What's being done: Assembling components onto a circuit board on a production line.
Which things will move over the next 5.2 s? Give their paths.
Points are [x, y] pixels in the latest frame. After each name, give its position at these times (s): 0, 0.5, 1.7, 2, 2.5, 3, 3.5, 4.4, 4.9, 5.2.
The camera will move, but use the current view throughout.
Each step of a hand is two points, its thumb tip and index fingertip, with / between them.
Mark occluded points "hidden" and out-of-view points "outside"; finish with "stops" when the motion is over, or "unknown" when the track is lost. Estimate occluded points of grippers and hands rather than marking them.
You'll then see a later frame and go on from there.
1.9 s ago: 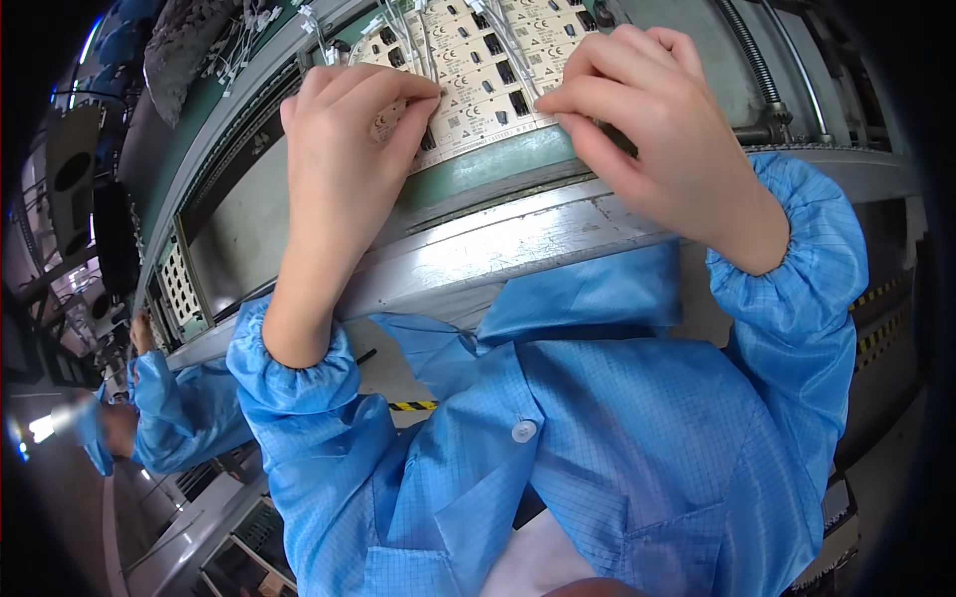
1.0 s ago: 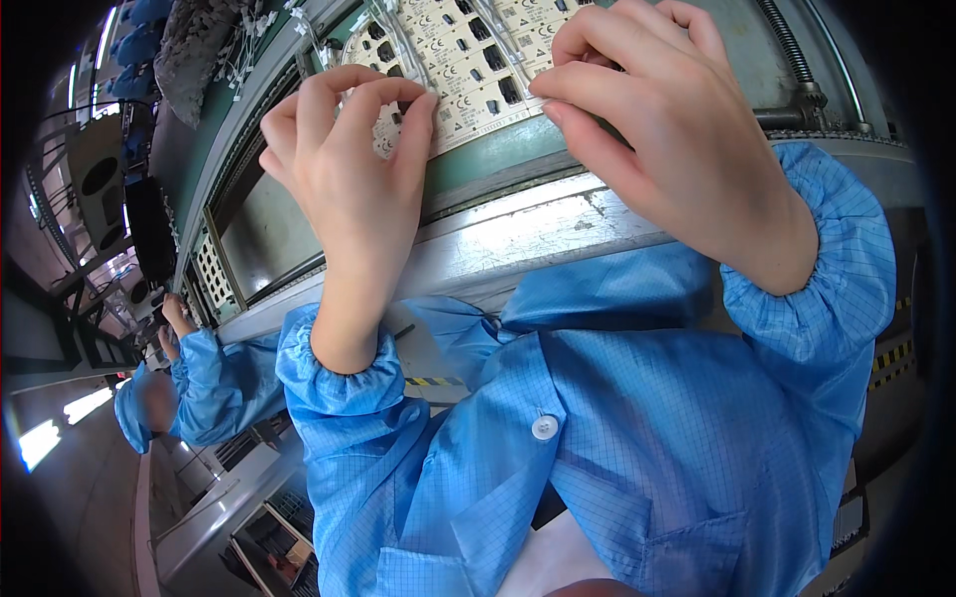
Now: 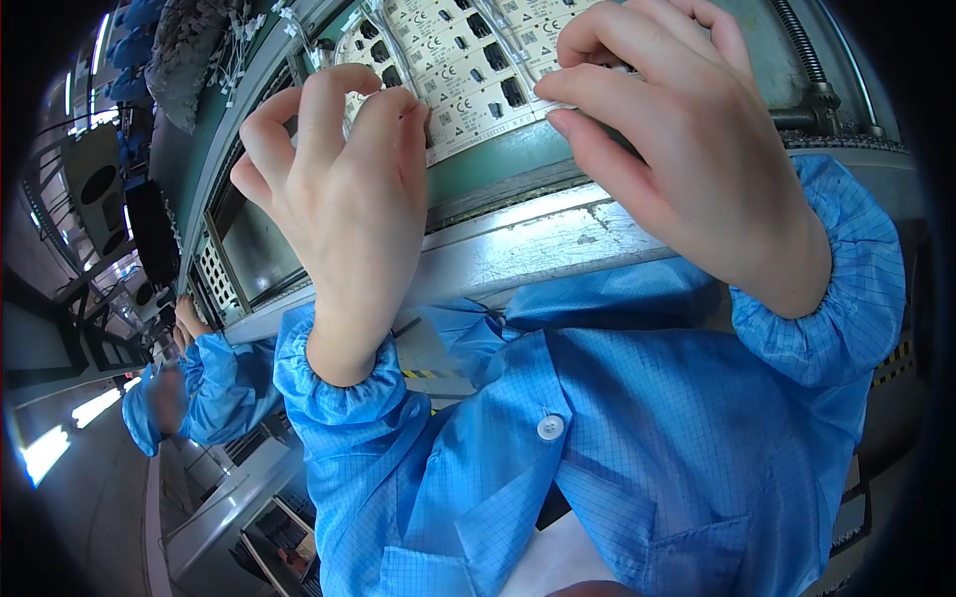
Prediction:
gray wire with white connector: [399, 48] [397, 37] [411, 53] [418, 46] [412, 40] [329, 81] [329, 81] [355, 124] [376, 108] [392, 113]
gray wire with white connector: [509, 42] [512, 42] [524, 53] [536, 51] [531, 55] [509, 11] outside stops
gray wire with white connector: hidden hidden hidden hidden hidden hidden outside outside [399, 61] [395, 73]
left hand: [411, 110]/[401, 106] [411, 110]/[414, 95] [418, 115]/[412, 99] [419, 105]/[412, 91] [425, 103]/[418, 82] [447, 132]/[437, 119] [282, 58]/[284, 48] [335, 150]/[319, 140] [384, 188]/[367, 170] [403, 222]/[397, 186]
right hand: [589, 133]/[601, 123] [588, 129]/[598, 119] [584, 111]/[587, 98] [588, 116]/[593, 103] [592, 124]/[602, 112] [595, 104]/[588, 85] outside unknown

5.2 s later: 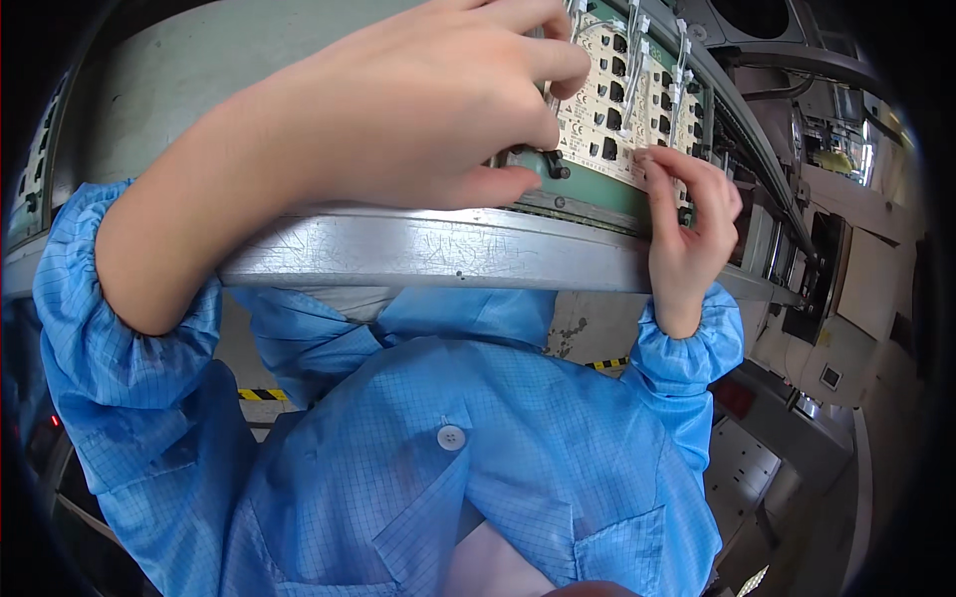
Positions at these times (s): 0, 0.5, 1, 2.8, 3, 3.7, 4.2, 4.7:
gray wire with white connector: [560, 87] [596, 72] [603, 61] [668, 37] stops
gray wire with white connector: [678, 87] [678, 87] [678, 87] [624, 93] [632, 95] [630, 96] [636, 100] [643, 112]
gray wire with white connector: [635, 93] [656, 92] [658, 90] hidden hidden hidden hidden hidden
left hand: [514, 176]/[518, 139] [588, 145]/[605, 121] [564, 153]/[604, 124] [635, 54]/[656, 31] [640, 49]/[651, 39] [644, 51]/[636, 40] [642, 43]/[651, 35] [630, 44]/[630, 39]
right hand: [645, 168]/[646, 156] [646, 156]/[651, 148] [674, 179]/[648, 152] [663, 36]/[656, 28] [662, 40]/[657, 38] [656, 59]/[655, 52] [646, 53]/[650, 49] [634, 66]/[635, 46]

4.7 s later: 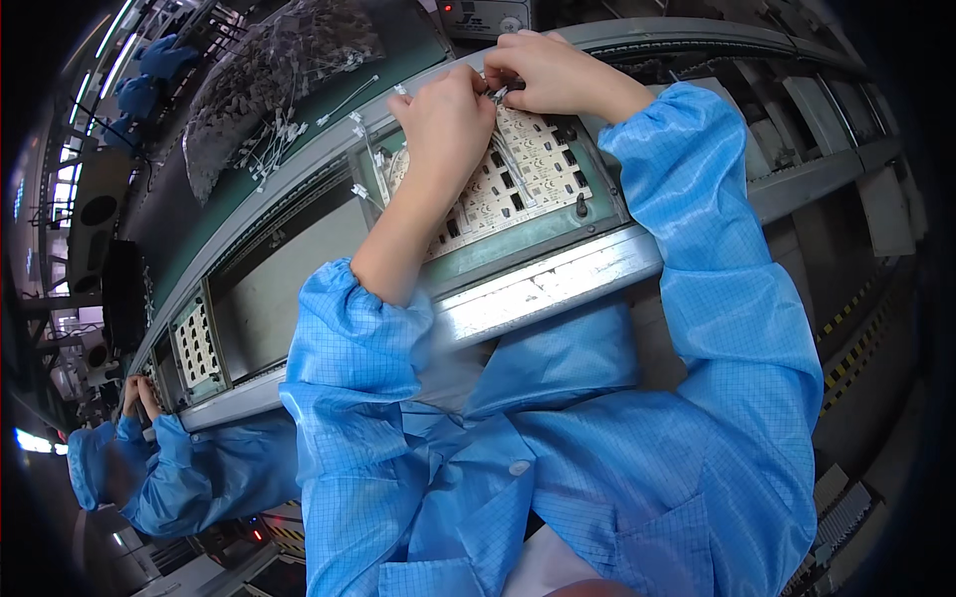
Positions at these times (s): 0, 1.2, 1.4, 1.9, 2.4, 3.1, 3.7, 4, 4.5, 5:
gray wire with white connector: [372, 157] [372, 157] [372, 157] hidden hidden [393, 183] [382, 179] [377, 185] [363, 202] [363, 202]
gray wire with white connector: [508, 149] [521, 132] [492, 146] stops
left hand: [477, 98]/[477, 91] [218, 162]/[139, 56] [308, 189]/[191, 16] [422, 118]/[411, 107] [439, 126]/[442, 106] [383, 133]/[393, 114] [381, 126]/[382, 98] [390, 125]/[397, 99] [352, 158]/[373, 121] [391, 184]/[395, 171]
right hand: [507, 101]/[495, 84] [543, 63]/[540, 57] [536, 67]/[522, 61] [461, 82]/[447, 81] [484, 93]/[481, 93] [440, 114]/[419, 113] [413, 115]/[397, 109] [420, 116]/[416, 116] [438, 106]/[412, 111] [418, 114]/[385, 114]

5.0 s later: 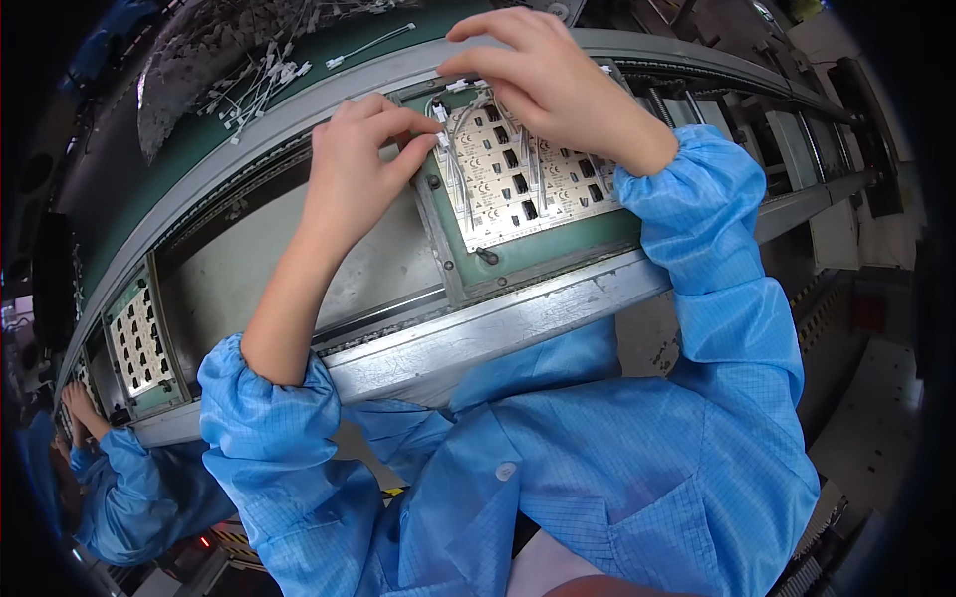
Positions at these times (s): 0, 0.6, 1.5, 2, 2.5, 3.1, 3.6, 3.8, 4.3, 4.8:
cream circuit board panel on green carrier: [526, 170] [526, 170] [526, 170] [526, 170] [526, 170] [526, 170] [526, 170] [526, 170] [526, 170] [577, 120]
gray wire with white connector: [583, 134] [583, 134] [583, 134] [583, 134] [595, 109] [631, 123] [615, 110] [618, 109] stops
left hand: [426, 148]/[431, 134] [200, 206]/[198, 188] [161, 226]/[163, 216] [186, 203]/[188, 194] [186, 204]/[190, 197] [195, 207]/[199, 200] [190, 211]/[194, 204] [190, 209]/[193, 203] [188, 210]/[190, 203] [180, 214]/[185, 206]
right hand: [493, 76]/[455, 66] [396, 245]/[350, 188] [639, 61]/[607, 34] [660, 72]/[633, 53] [656, 61]/[633, 45] [656, 68]/[639, 60] [661, 59]/[642, 49] [655, 66]/[635, 58] [657, 60]/[637, 53] [505, 127]/[514, 54]

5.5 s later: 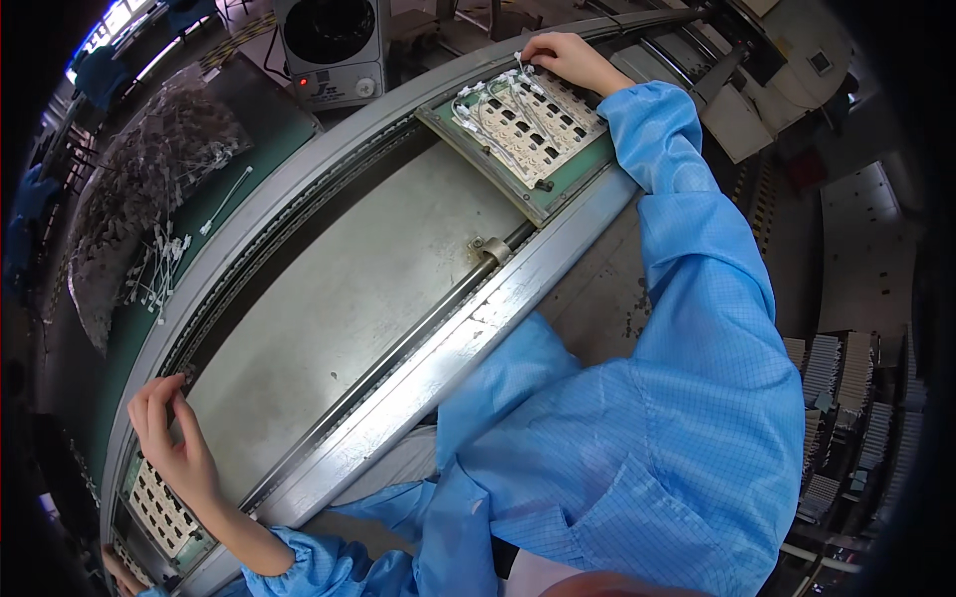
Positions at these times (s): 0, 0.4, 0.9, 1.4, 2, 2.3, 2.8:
right hand: [535, 59]/[523, 56] [531, 62]/[527, 49] [537, 60]/[522, 49] [540, 61]/[523, 53] [556, 60]/[534, 56] [558, 54]/[534, 51] [562, 51]/[544, 52]

